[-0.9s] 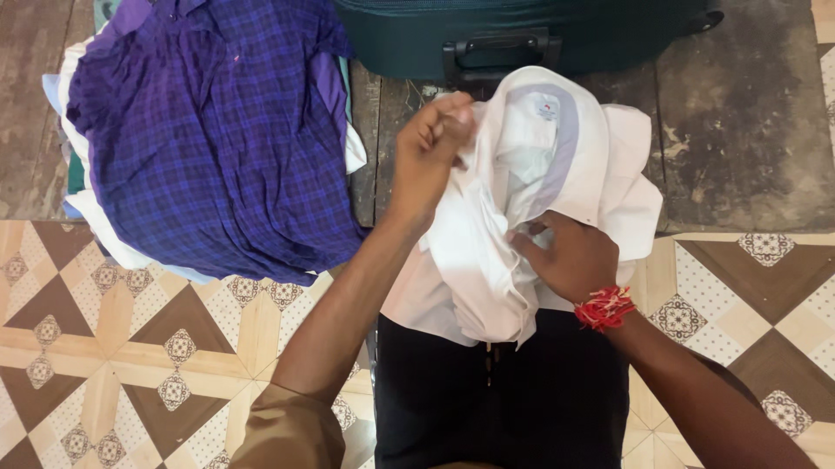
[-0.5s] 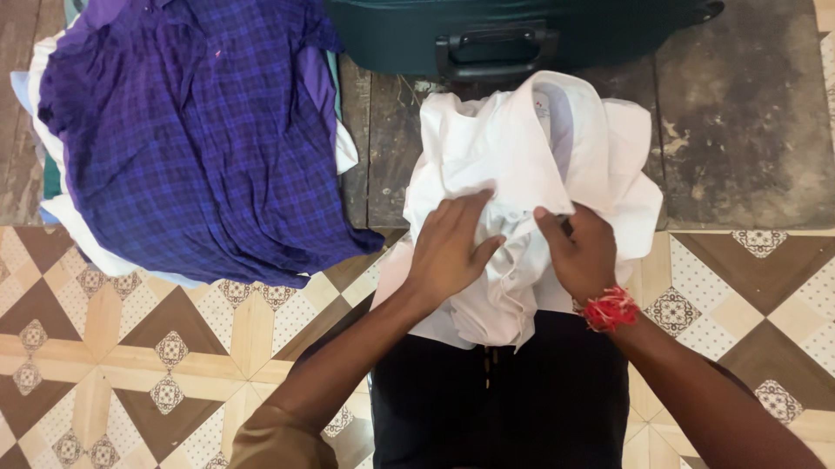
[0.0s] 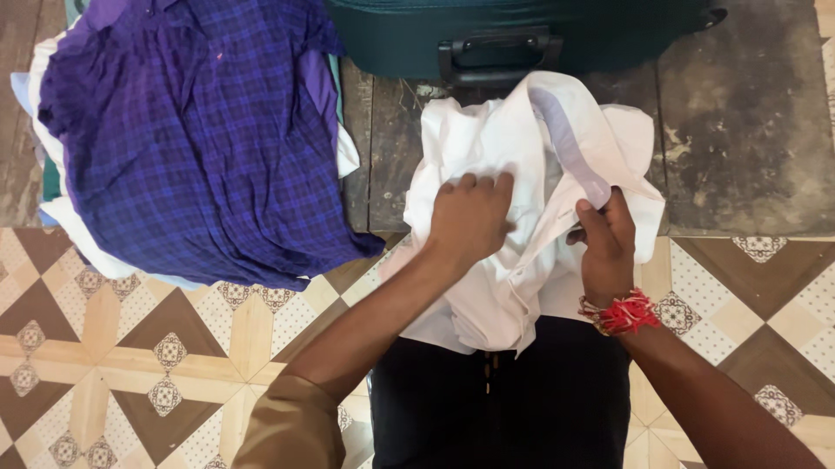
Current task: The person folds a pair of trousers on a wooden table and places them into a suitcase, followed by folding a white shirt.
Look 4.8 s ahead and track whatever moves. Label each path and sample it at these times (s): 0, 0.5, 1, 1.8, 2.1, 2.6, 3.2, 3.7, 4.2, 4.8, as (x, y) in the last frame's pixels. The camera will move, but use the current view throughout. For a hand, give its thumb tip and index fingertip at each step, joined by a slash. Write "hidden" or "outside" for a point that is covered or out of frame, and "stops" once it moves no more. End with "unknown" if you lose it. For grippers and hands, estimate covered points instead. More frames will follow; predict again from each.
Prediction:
left hand: (514, 221)/(498, 196) (493, 203)/(501, 175) (509, 190)/(495, 191) (498, 235)/(500, 225) (493, 236)/(495, 223) (497, 241)/(496, 229) (498, 241)/(500, 235) (500, 236)/(508, 240) (497, 233)/(504, 236) (498, 235)/(496, 213)
right hand: (583, 202)/(577, 197) (564, 211)/(568, 205) (549, 221)/(555, 205) (517, 238)/(522, 227) (517, 239)/(520, 227) (513, 243)/(514, 237) (504, 250)/(512, 235) (510, 247)/(515, 236) (513, 243)/(514, 238) (531, 236)/(527, 240)

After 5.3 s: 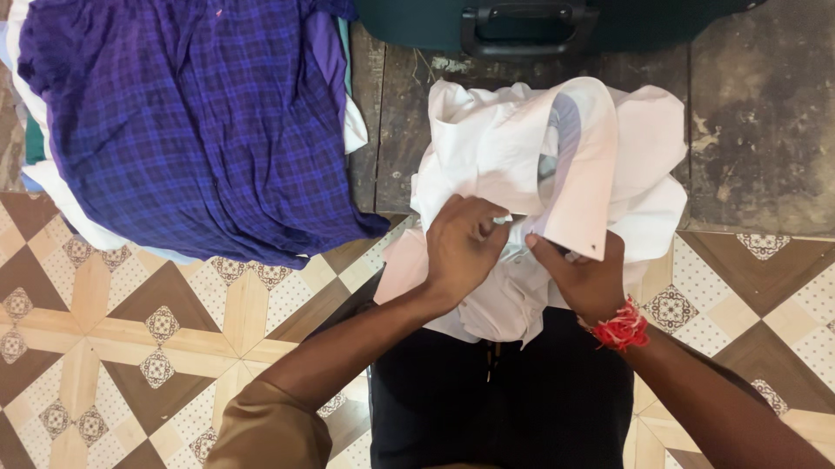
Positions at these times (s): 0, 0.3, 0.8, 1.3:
left hand: (508, 227)/(506, 215) (508, 239)/(518, 223) (512, 239)/(521, 227) (510, 228)/(514, 211)

